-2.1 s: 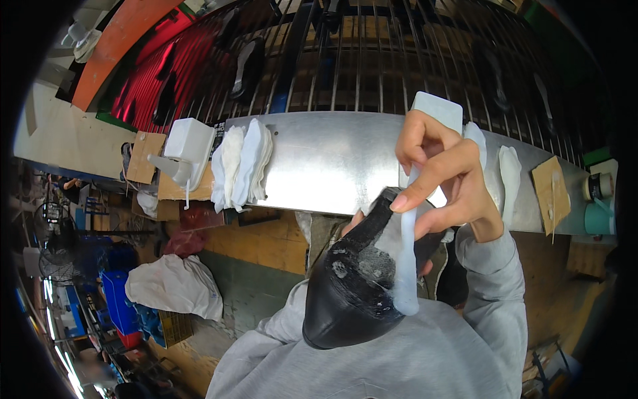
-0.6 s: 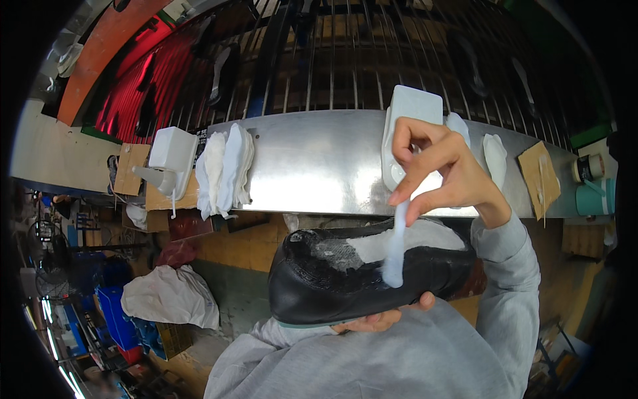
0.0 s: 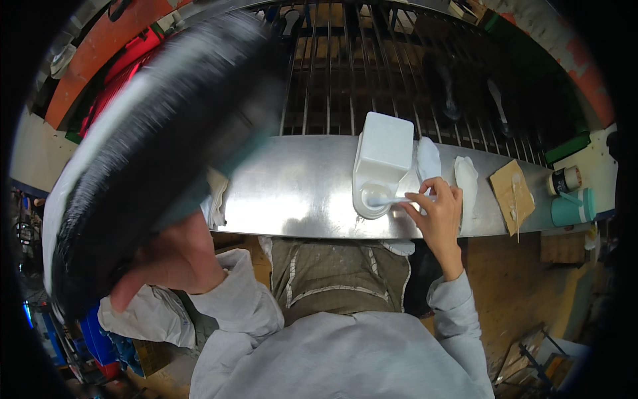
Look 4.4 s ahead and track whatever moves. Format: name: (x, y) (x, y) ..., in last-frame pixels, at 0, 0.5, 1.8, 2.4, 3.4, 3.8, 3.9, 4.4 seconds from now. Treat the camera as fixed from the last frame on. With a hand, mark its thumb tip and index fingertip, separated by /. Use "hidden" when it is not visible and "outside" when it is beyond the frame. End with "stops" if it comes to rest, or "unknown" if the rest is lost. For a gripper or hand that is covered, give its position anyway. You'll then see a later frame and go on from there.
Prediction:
black shoe with white sole pad: (159, 160) (196, 220) (350, 204) (295, 191) (276, 186) (279, 196) stops
pale blue toothbrush: (397, 199) (406, 203) (460, 213) (433, 255) (429, 208) (427, 250) (428, 257) (427, 269)
left hand: (115, 299)/(103, 190) (199, 192)/(151, 155) (357, 231)/(357, 319) (338, 228)/(320, 264) (338, 206)/(297, 222) (338, 206)/(292, 205) (338, 204)/(289, 200) (320, 189)/(258, 173)
right hand: (405, 207)/(413, 195) (421, 207)/(425, 201) (438, 225)/(477, 158) (418, 257)/(441, 200) (408, 230)/(442, 174) (411, 263)/(433, 209) (412, 272)/(433, 217) (409, 278)/(429, 226)

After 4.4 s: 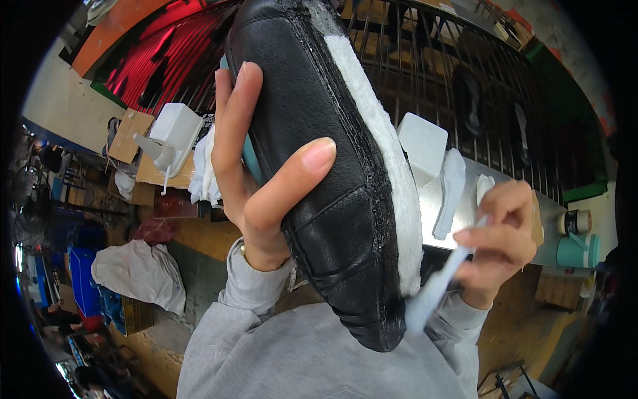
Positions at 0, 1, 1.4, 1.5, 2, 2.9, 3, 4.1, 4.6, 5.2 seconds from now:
black shoe with white sole pad: (329, 175) (231, 198) (315, 151) (321, 153) (337, 178) (326, 192) (328, 199) (336, 241) (336, 268) (318, 254)
pale blue toothbrush: (447, 272) (423, 201) (440, 235) (430, 247) (435, 216) (417, 244) (421, 259) (395, 256) (380, 248) (370, 235)
left hand: (365, 172)/(317, 141) (228, 149)/(194, 127) (302, 143)/(269, 111) (317, 142)/(284, 106) (368, 185)/(343, 142) (341, 182)/(312, 139) (338, 182)/(309, 139) (336, 225)/(306, 171) (351, 270)/(358, 216) (297, 266)/(346, 215)
right hand: (427, 278)/(456, 231) (430, 212)/(438, 206) (433, 237)/(441, 218) (420, 254)/(434, 220) (417, 238)/(443, 192) (404, 260)/(422, 208) (407, 277)/(421, 225) (384, 275)/(389, 219) (370, 267)/(371, 214) (380, 239)/(377, 210)

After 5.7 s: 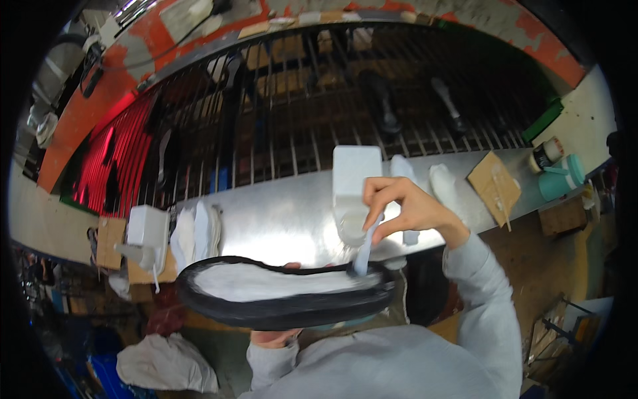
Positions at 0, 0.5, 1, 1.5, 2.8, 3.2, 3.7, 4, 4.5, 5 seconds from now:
black shoe with white sole pad: (287, 292) (243, 192) (286, 114) (276, 116) stops
black shoe with grey underside: (379, 102) (379, 102) (379, 102) (379, 102) (379, 102) (379, 102) (362, 109) (362, 110) (239, 233) (236, 284)
pale blue toothbrush: (368, 239) (390, 206) (408, 212) (385, 198) (396, 196) (392, 205) (386, 210) (383, 208) (387, 199) (385, 226)
left hand: (239, 327)/(277, 265) (239, 198)/(270, 189) (276, 124)/(291, 122) (246, 126)/(222, 121) (273, 157)/(240, 139) (329, 87)/(314, 63) (376, 112)/(356, 93) (330, 104)/(344, 105) (205, 236)/(263, 208) (157, 315)/(189, 256)
right hand: (371, 236)/(369, 225) (392, 215)/(385, 224) (407, 221)/(401, 225) (380, 213)/(377, 215) (390, 214)/(388, 216) (385, 219)/(385, 220) (375, 230)/(376, 227) (378, 223)/(380, 219) (379, 214)/(380, 212) (395, 233)/(392, 221)

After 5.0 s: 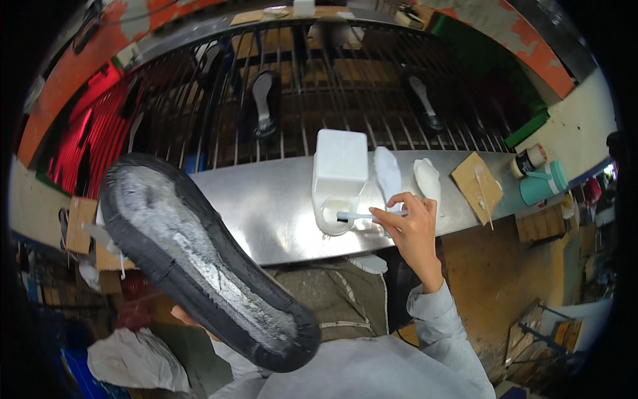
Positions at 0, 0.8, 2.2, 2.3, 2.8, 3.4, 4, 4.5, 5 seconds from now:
black shoe with grey underside: (207, 261) (184, 293) (235, 251) (236, 259) (182, 303) (218, 264) (265, 247) (298, 252) (309, 262)
pale blue toothbrush: (369, 215) (360, 214) (339, 314) (358, 266) (357, 213) (371, 207) (324, 236) (342, 195) (367, 197)
left hand: (119, 293)/(159, 226) (134, 318)/(145, 237) (188, 270)/(223, 229) (176, 271)/(215, 225) (145, 347)/(150, 233) (198, 307)/(200, 253) (309, 339)/(287, 246) (332, 347)/(315, 267) (338, 354)/(315, 260)
right hand: (378, 223)/(376, 210) (370, 220)/(373, 210) (346, 301)/(342, 283) (363, 259)/(363, 245) (367, 218)/(370, 209) (379, 212)/(378, 207) (320, 253)/(329, 207) (337, 218)/(354, 171) (354, 214)/(375, 161)

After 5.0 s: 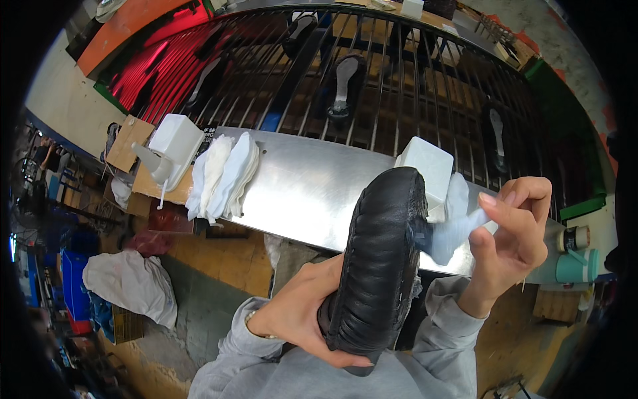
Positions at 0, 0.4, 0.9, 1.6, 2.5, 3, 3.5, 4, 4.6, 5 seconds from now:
black shoe with grey underside: (377, 267) (375, 261) (366, 254) (334, 246) (315, 234) (292, 242) (308, 245) (324, 271) (329, 283) (321, 297)
pale blue toothbrush: (461, 227) (443, 278) (438, 291) (425, 241) (423, 277) (440, 311) (427, 292) (410, 287) (393, 282) (365, 277)
left hand: (362, 363)/(381, 266) (360, 364)/(383, 271) (352, 370)/(377, 257) (337, 352)/(345, 265) (335, 351)/(342, 268) (300, 312)/(273, 227) (280, 273)/(283, 208) (268, 236)/(318, 221) (292, 242)/(337, 231) (319, 240)/(371, 237)
right hand: (442, 238)/(481, 196) (430, 282)/(462, 232) (428, 287)/(455, 251) (417, 264)/(433, 227) (411, 284)/(434, 246) (425, 319)/(440, 284) (417, 301)/(432, 263) (402, 298)/(409, 261) (389, 295)/(390, 248) (372, 295)/(364, 249)

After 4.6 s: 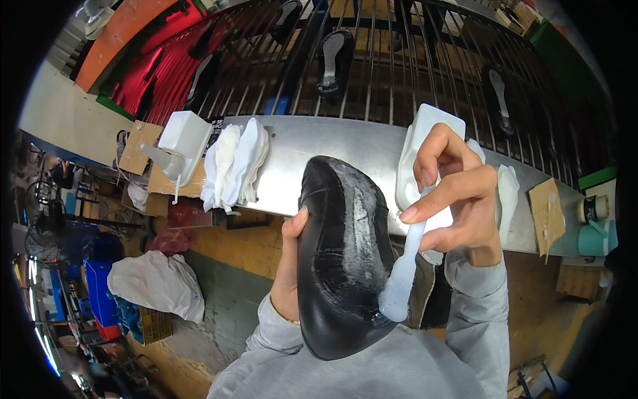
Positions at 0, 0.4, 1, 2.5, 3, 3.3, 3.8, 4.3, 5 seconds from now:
black shoe with grey underside: (346, 257) (339, 273) (345, 279) (296, 165) hidden hidden hidden (304, 192) (174, 162)
pale blue toothbrush: (411, 251) (381, 248) (389, 237) (456, 169) (466, 171) (471, 172) (471, 175) (441, 201) (446, 207)
left hand: (305, 216)/(351, 202) (334, 214)/(388, 208) (361, 225)/(428, 262) (293, 150)/(323, 140) unknown
right hand: (408, 266)/(405, 215) (389, 267)/(378, 217) (392, 254)/(385, 212) (449, 185)/(440, 189) (458, 187)/(448, 194) (465, 190)/(453, 196) (467, 191)/(455, 198) (450, 213)/(453, 200) (453, 218)/(461, 210)

